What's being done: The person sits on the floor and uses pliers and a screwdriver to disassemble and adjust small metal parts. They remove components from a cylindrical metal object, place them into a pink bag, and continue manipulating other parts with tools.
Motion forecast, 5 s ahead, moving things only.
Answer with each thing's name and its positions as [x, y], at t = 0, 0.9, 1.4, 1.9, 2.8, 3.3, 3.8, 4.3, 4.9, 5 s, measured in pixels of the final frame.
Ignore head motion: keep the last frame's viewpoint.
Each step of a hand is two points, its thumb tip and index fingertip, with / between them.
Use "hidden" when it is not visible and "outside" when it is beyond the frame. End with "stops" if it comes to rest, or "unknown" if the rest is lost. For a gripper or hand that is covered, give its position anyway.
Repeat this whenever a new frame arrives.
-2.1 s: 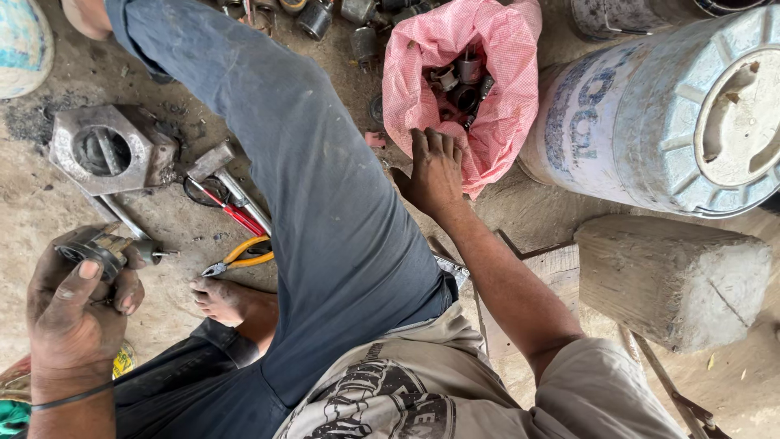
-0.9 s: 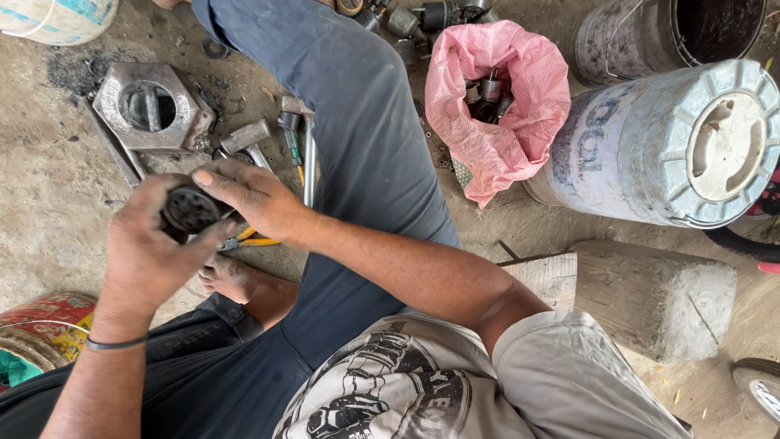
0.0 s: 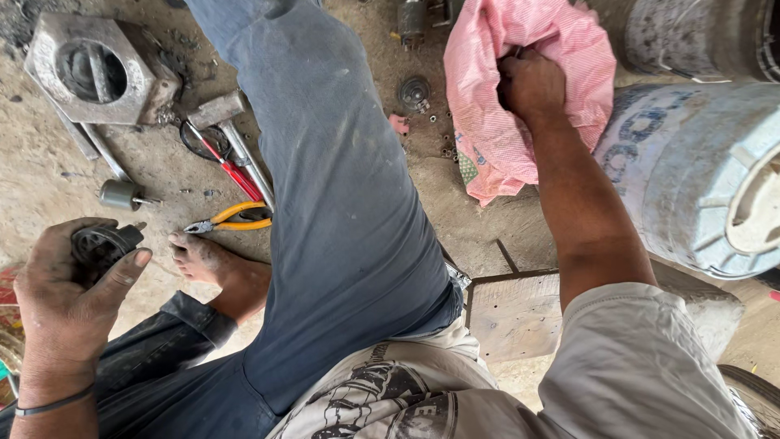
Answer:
black cylindrical motor end cap: [104, 249] [105, 289] [113, 288] [122, 288] [179, 270] [180, 247] [180, 225] stops
pink woven bag: [529, 91] [522, 121] [522, 121] [522, 121] hidden hidden hidden hidden hidden hidden
small metal terminal piece: hidden hidden hidden hidden hidden hidden [272, 193] [252, 183] [266, 184] [263, 185]
left hand: [144, 253]/[109, 239] [152, 280]/[126, 265] [183, 291]/[161, 258] [173, 286]/[130, 255] [222, 279]/[194, 258] [245, 218]/[235, 198] [268, 198]/[261, 195] [252, 191]/[242, 184] [261, 191]/[255, 191] [263, 192]/[255, 190]
right hand: [506, 72]/[501, 65] [391, 147]/[388, 142] [441, 143]/[436, 140] [390, 168]/[392, 162] [279, 129]/[271, 121] [273, 164]/[271, 159] [278, 187]/[276, 190] [257, 180]/[254, 177] [275, 178]/[280, 178] [267, 183]/[270, 178]

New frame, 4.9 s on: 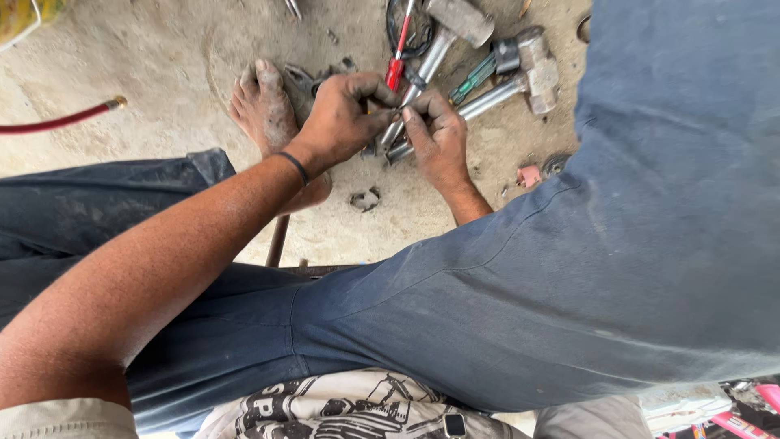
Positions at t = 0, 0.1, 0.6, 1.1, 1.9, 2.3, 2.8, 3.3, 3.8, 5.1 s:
left hand: [394, 116]/[388, 108] [394, 117]/[390, 108] [399, 123]/[394, 110] [398, 121]/[395, 112] [401, 108]/[400, 93] [402, 106]/[404, 88] [402, 109]/[405, 95] [401, 111]/[403, 97] [399, 116]/[402, 103] [408, 124]/[406, 119]
right hand: [406, 109]/[409, 113] [404, 113]/[410, 111] [414, 101]/[409, 114] [413, 104]/[403, 113] [410, 106]/[411, 109] [410, 105]/[419, 101] [418, 100]/[416, 113] [418, 99]/[411, 112] [430, 95]/[412, 113] [423, 101]/[407, 128]

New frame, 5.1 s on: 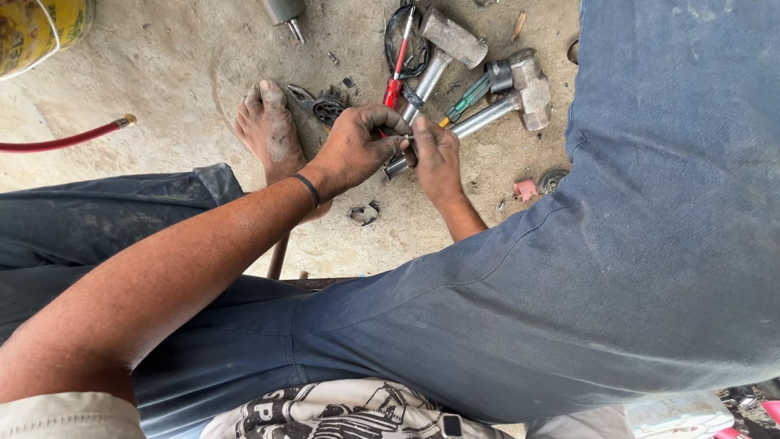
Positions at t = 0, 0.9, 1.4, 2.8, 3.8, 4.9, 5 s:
pink woven bag: hidden hidden hidden hidden [611, 261] [618, 285] [617, 284]
left hand: [405, 141]/[404, 135] [389, 114]/[394, 105] [332, 59]/[342, 39] [448, 165]/[445, 152] [349, 117]/[344, 119] [325, 85]/[319, 90] [323, 87]/[317, 92]
right hand: [420, 118]/[406, 144] [436, 123]/[439, 118] [408, 51]/[409, 49] [438, 145]/[434, 133] [509, 192]/[536, 188] [557, 240]/[569, 234] [539, 234]/[553, 227]

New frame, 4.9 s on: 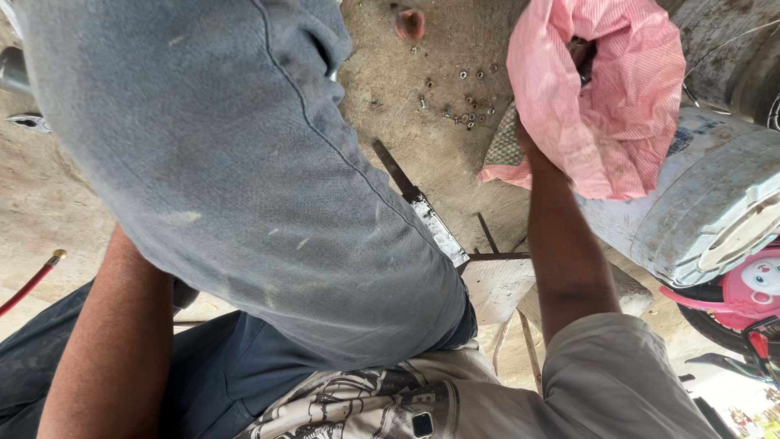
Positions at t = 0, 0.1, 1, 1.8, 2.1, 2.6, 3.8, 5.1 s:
pink woven bag: [595, 95] [594, 95] [598, 90] [591, 117] stops
small metal terminal piece: hidden hidden hidden hidden hidden [179, 80] [103, 133] outside
left hand: [191, 114]/[195, 122] [192, 117]/[195, 125] [207, 118]/[211, 129] [207, 113]/[213, 126] [212, 96]/[226, 111] [151, 49]/[177, 28] [168, 183]/[79, 139] outside
right hand: [524, 95]/[533, 79] [505, 101]/[514, 85] [474, 96]/[474, 73] [464, 111]/[469, 108] [454, 110]/[459, 110] [606, 52]/[606, 51] [156, 147]/[150, 110] [211, 102]/[202, 70]

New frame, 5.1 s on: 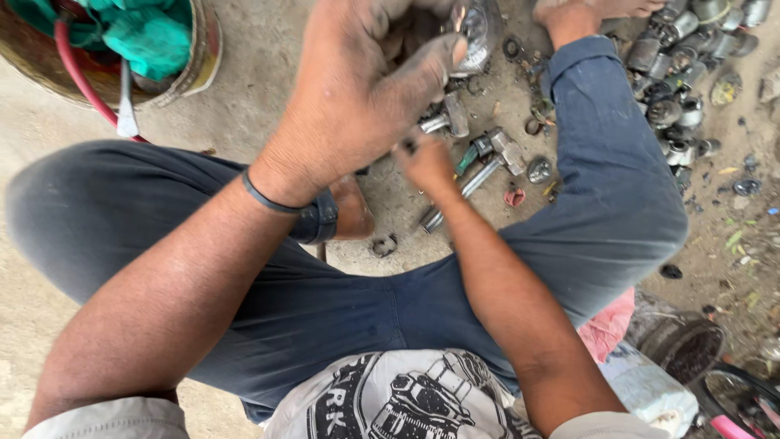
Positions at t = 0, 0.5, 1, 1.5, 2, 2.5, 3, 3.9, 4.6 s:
yellow-handled pliers: hidden hidden [355, 129] [369, 93] [410, 151] [426, 149] [419, 156] [432, 178] [417, 166]
small metal terminal piece: [459, 22] [432, 34] [413, 6] outside [393, 17] [412, 54] [410, 43] [406, 60] [414, 58]
left hand: [458, 51]/[455, 26] [428, 59]/[417, 31] [414, 27]/[402, 4] outside [384, 36]/outside [396, 78]/[409, 39] [396, 64]/[409, 32] [395, 79]/[413, 47] [421, 48]/[398, 71]
right hand: [393, 150]/[400, 133] [346, 132]/[362, 112] [349, 135]/[373, 107] [368, 99]/[379, 111] [409, 180]/[389, 160] [424, 170]/[393, 145] [420, 174]/[396, 165] [440, 175]/[413, 204] [396, 184]/[377, 181]

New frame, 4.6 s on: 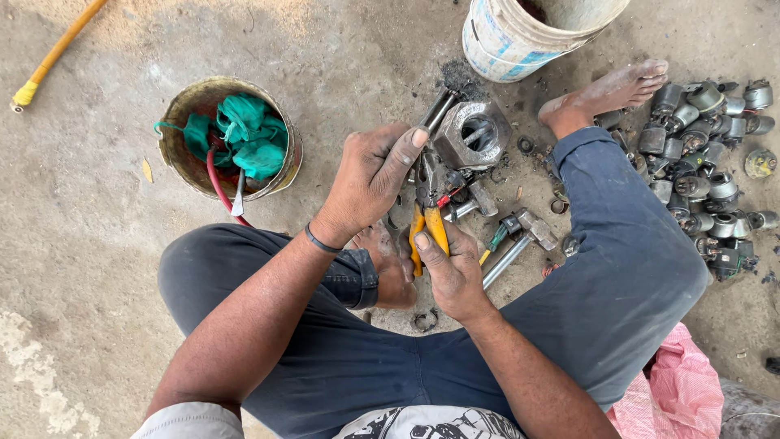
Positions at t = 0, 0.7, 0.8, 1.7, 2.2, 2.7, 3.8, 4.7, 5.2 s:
yellow-handled pliers: [428, 213] [422, 229] [425, 245] [443, 212] [499, 203] [756, 342] [516, 213] [504, 219] [500, 221]
small metal terminal piece: [425, 146] [420, 159] [424, 164] hidden hidden hidden [473, 251] [468, 243] [464, 245]
left hand: [424, 137]/[415, 155] [413, 132]/[429, 169] [409, 132]/[430, 170] [392, 105]/[412, 138] [397, 114]/[412, 140] [340, 151]/[350, 144] [478, 225]/[473, 225] [476, 221]/[470, 230] [468, 206]/[462, 223]
right hand: [420, 238]/[407, 239] [441, 258]/[429, 278] [451, 273]/[439, 295] [445, 245]/[436, 257] [475, 217]/[463, 212] [762, 349]/[713, 323] [475, 248]/[484, 231] [468, 250]/[482, 244] [470, 252]/[479, 247]

